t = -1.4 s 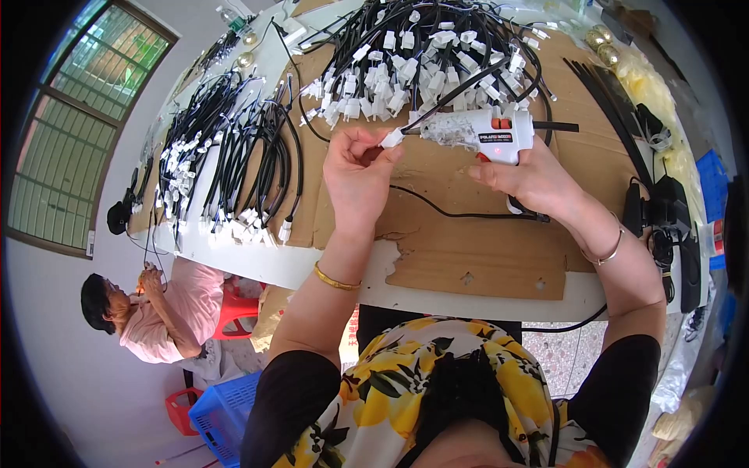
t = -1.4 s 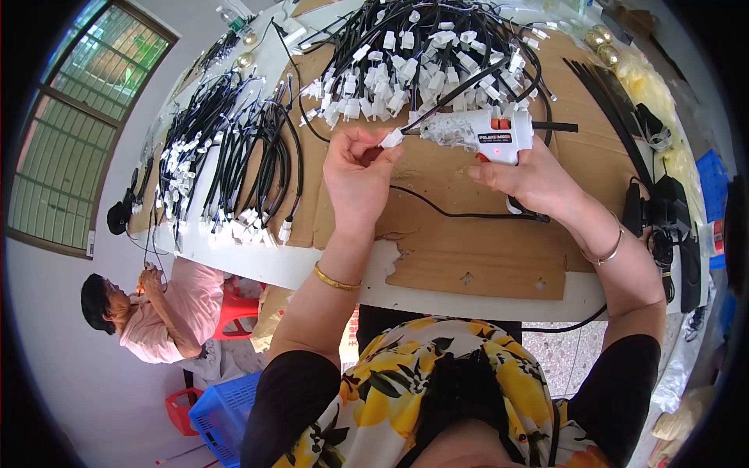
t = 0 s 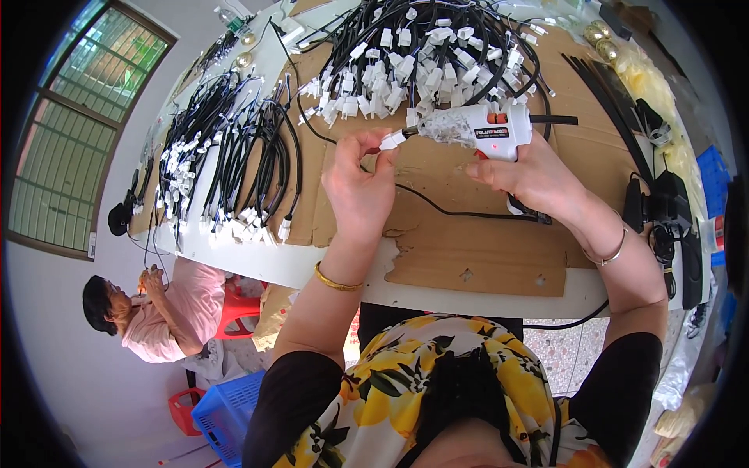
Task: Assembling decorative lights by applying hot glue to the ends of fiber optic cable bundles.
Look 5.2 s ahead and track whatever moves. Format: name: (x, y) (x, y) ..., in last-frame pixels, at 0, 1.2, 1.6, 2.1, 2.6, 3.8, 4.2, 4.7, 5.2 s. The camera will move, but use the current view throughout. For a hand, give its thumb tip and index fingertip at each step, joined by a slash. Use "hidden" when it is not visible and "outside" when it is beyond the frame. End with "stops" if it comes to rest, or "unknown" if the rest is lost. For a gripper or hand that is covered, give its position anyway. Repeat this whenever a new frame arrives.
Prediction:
black cable with white connector: (501, 70) (504, 70) (506, 69) (490, 65) (487, 64) (474, 61) (475, 61) hidden hidden

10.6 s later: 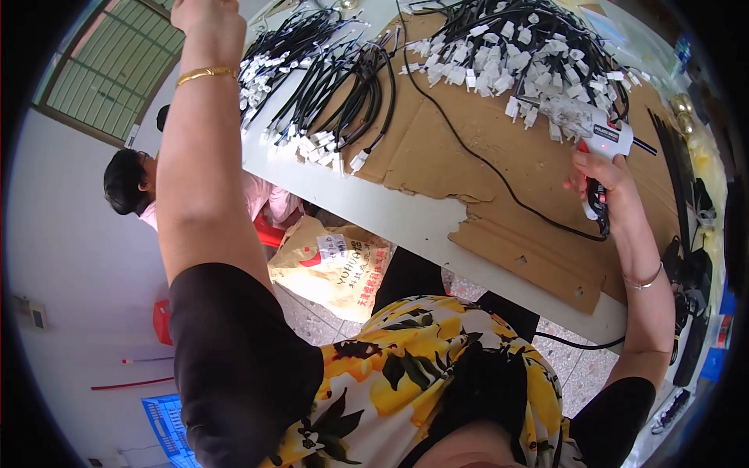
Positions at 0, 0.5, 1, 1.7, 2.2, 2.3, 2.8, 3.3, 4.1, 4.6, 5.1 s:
black cable with white connector: hidden hidden (289, 79) (302, 84) (309, 80) (309, 80) hidden hidden hidden hidden hidden
black cable with white connector: hidden hidden hidden hidden hidden hidden hidden hidden outside (521, 44) (522, 35)
left hand: outside (196, 4)/(184, 14) (257, 120)/(251, 121) (275, 131)/(271, 125) (263, 107)/(260, 104) (265, 91)/(263, 91) (418, 33)/(422, 31) (430, 41)/(423, 38) outside (488, 94)/(487, 95) (494, 84)/(505, 94)
right hand: (582, 154)/(579, 161) (584, 161)/(581, 171) (584, 155)/(579, 162) (580, 155)/(573, 159) (580, 156)/(574, 159) (580, 156)/(573, 159) (570, 156)/(564, 157) (570, 153)/(563, 154) (582, 148)/(572, 146) (581, 150)/(570, 147) (594, 154)/(583, 158)

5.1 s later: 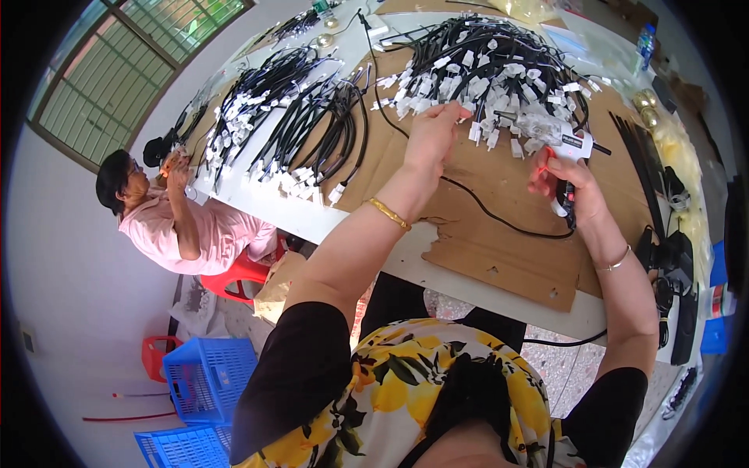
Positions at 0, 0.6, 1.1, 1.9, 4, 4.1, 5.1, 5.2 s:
white hot glue gun: (564, 137) (566, 140) (567, 142) (562, 143) (540, 158) (540, 157) (549, 145) (548, 145)
black cable with white connector: (482, 61) (530, 86) (493, 70) (533, 78) (544, 98) (544, 98) (541, 83) (541, 83)
left hand: (458, 109)/(469, 118) (475, 142)/(483, 128) (451, 117)/(464, 114) (461, 132)/(469, 126) (464, 144)/(465, 129) (465, 144)/(465, 129) stops
right hand: (553, 161)/(545, 166) (551, 165)/(540, 170) (560, 171)/(550, 176) (542, 170)/(534, 172) (520, 183)/(526, 169) (522, 182)/(521, 162) (527, 174)/(533, 168) (526, 173)/(533, 167)

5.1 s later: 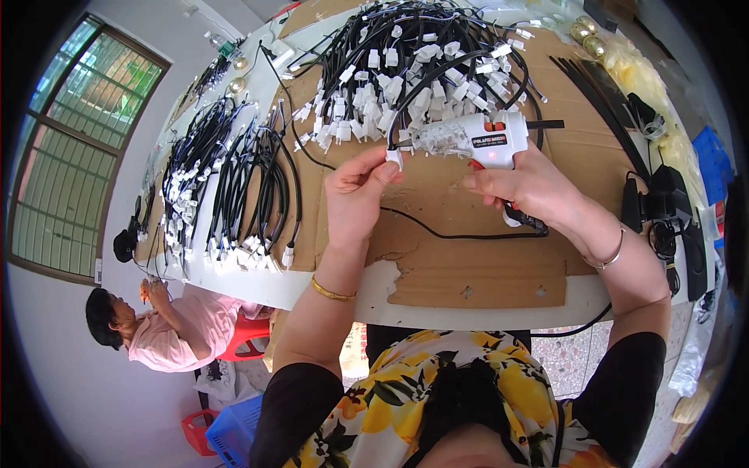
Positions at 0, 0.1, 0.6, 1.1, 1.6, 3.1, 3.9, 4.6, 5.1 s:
black cable with white connector: (456, 61) (457, 61) (451, 59) (452, 60) (456, 64) (465, 82) (466, 82) (473, 76) (475, 75)
left hand: (392, 164)/(393, 148) (390, 167)/(394, 152) (389, 168)/(392, 155) (392, 169)/(388, 160) (382, 164)/(380, 156) (392, 166)/(378, 155) (388, 165)/(373, 158) stops

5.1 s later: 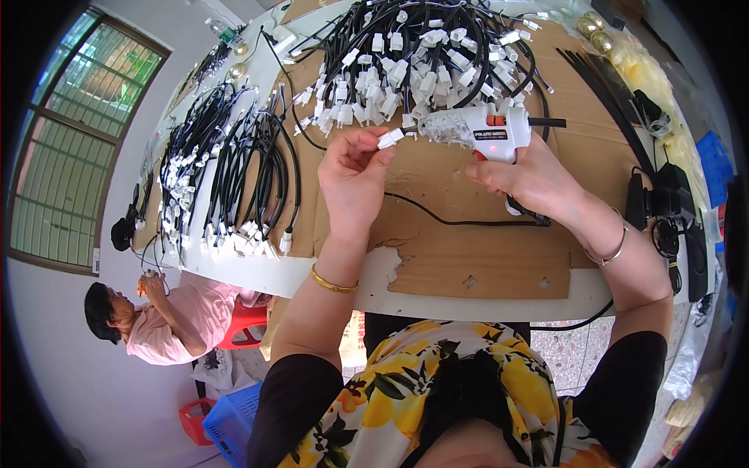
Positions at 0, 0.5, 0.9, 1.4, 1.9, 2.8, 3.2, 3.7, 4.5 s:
black cable with white connector: (483, 61) (485, 62) (485, 62) (487, 61) (486, 60) (492, 63) (480, 64) (449, 52) (453, 55)
left hand: (389, 150)/(374, 140) (390, 150)/(376, 141) (389, 150)/(373, 141) (389, 150)/(374, 142) (390, 151)/(377, 143) (395, 147)/(384, 134) (382, 141)/(374, 131) (367, 139)/(371, 130) (372, 143)/(377, 132)

